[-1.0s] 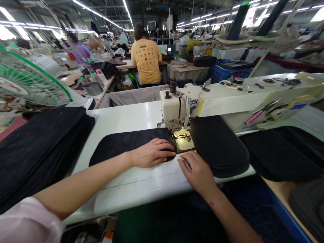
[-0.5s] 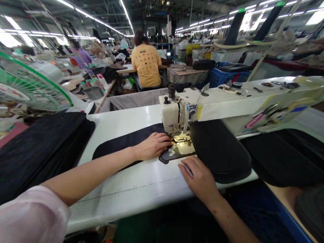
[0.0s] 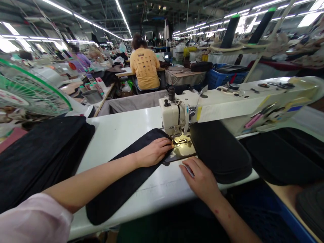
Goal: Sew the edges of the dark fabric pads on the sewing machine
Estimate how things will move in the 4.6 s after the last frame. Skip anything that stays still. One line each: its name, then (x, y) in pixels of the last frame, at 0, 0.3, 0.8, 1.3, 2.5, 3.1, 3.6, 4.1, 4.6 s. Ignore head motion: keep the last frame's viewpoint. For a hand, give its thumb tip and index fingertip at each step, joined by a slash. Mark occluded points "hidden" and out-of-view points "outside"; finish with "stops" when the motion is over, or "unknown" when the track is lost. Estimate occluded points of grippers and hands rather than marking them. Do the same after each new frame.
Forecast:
black stitched fabric pad: (129, 174) (142, 207) (166, 216) (156, 186) hidden outside stops
smooth black backing panel: (220, 147) (220, 147) (220, 147) (220, 147) (220, 147) (223, 149) (173, 165) (140, 175) (145, 172)
left hand: (167, 152)/(175, 149) (173, 150)/(176, 149) (175, 151)/(175, 147) (139, 159)/(137, 155) unknown
right hand: (183, 166)/(182, 167) (183, 167)/(184, 169) (181, 175)/(177, 172) (176, 168)/(173, 160) (209, 164)/(212, 161) (212, 169)/(210, 174) outside/(316, 199) outside (266, 163)/(264, 161)

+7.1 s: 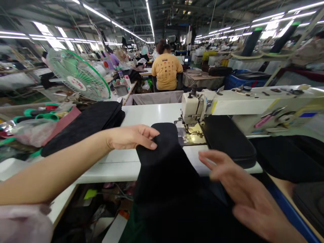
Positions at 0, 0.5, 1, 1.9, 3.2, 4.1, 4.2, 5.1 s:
black suede-like fabric piece: (170, 182) (140, 126) (156, 156) (176, 156) (175, 156) (175, 157) (175, 157) (173, 160)
left hand: (158, 155)/(165, 153) (155, 70)/(155, 88) (174, 128)/(170, 127) (172, 125)/(166, 125) (172, 126)/(167, 126) (172, 127)/(167, 125) (172, 127)/(167, 125) (171, 124)/(167, 124)
right hand: (220, 207)/(208, 177) (160, 168)/(157, 149) (161, 171)/(157, 176) (196, 181)/(190, 188) (193, 187)/(195, 197) (191, 190)/(193, 197) (191, 190)/(193, 197) (195, 197)/(191, 194)

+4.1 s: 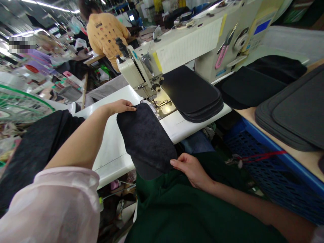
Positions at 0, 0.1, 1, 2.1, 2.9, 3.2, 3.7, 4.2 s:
black suede-like fabric piece: (146, 140) (146, 140) (149, 143) (153, 151) (150, 141) (146, 134) (138, 119) (131, 107)
left hand: (137, 111)/(133, 112) (137, 111)/(133, 111) (136, 108)/(133, 111) (150, 115)/(153, 111) (149, 116)/(153, 114) (168, 145)/(172, 135) (157, 123)/(161, 117) (150, 114)/(153, 113)
right hand: (170, 161)/(177, 165) (170, 161)/(177, 165) (179, 163)/(175, 162) (187, 171)/(178, 177) (183, 159)/(173, 161) (181, 158)/(170, 160) (164, 132)/(158, 135) (157, 115)/(155, 119)

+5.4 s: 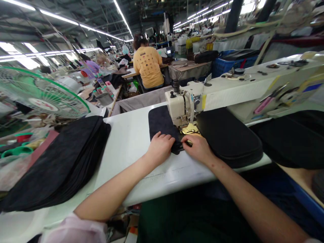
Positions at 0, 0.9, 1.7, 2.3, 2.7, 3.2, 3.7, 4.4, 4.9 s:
black suede-like fabric piece: (163, 127) (164, 128) (159, 123) (144, 145) (145, 148) (144, 142) (142, 138) (159, 177) (177, 172)
left hand: (170, 146)/(172, 145) (171, 149)/(184, 148) (171, 143)/(183, 141) (180, 144)/(182, 137) (179, 157)/(186, 153) (176, 146)/(184, 142) (171, 142)/(182, 141) (182, 142)/(183, 138) (183, 147)/(184, 142)
right hand: (185, 143)/(181, 144) (196, 155)/(185, 150) (196, 156)/(187, 153) (196, 156)/(188, 154) (196, 156)/(188, 154) (196, 155)/(188, 153) (195, 155)/(188, 153) (196, 155)/(188, 154) (198, 159)/(186, 156)

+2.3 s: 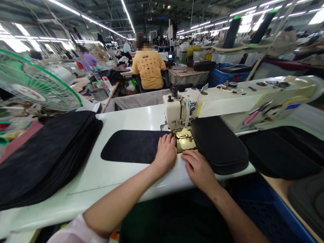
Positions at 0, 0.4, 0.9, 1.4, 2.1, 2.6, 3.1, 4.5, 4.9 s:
black suede-like fabric piece: (137, 146) (137, 149) (138, 142) (136, 138) (149, 180) (167, 176) (169, 170) (163, 163) (161, 145)
left hand: (173, 147)/(176, 140) (171, 160)/(179, 157) (169, 149)/(177, 146) (164, 145)/(175, 145) (175, 145)/(177, 141) (176, 150)/(177, 146) (175, 153)/(177, 145) (186, 188)/(189, 173) (179, 163)/(182, 154)
right hand: (188, 160)/(180, 158) (188, 160)/(180, 158) (188, 160)/(180, 157) (187, 160)/(180, 157) (188, 160)/(180, 158) (189, 164)/(178, 160) (194, 167)/(181, 160) (195, 203)/(186, 202) (184, 170)/(179, 172)

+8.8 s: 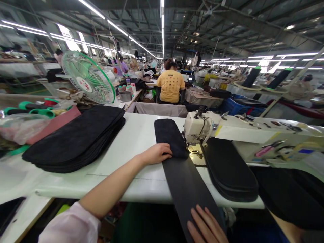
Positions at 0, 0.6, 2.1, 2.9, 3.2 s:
left hand: (171, 156)/(172, 158) (172, 156)/(172, 158) (179, 147)/(183, 142) (176, 157)/(186, 160) (177, 155)/(187, 157)

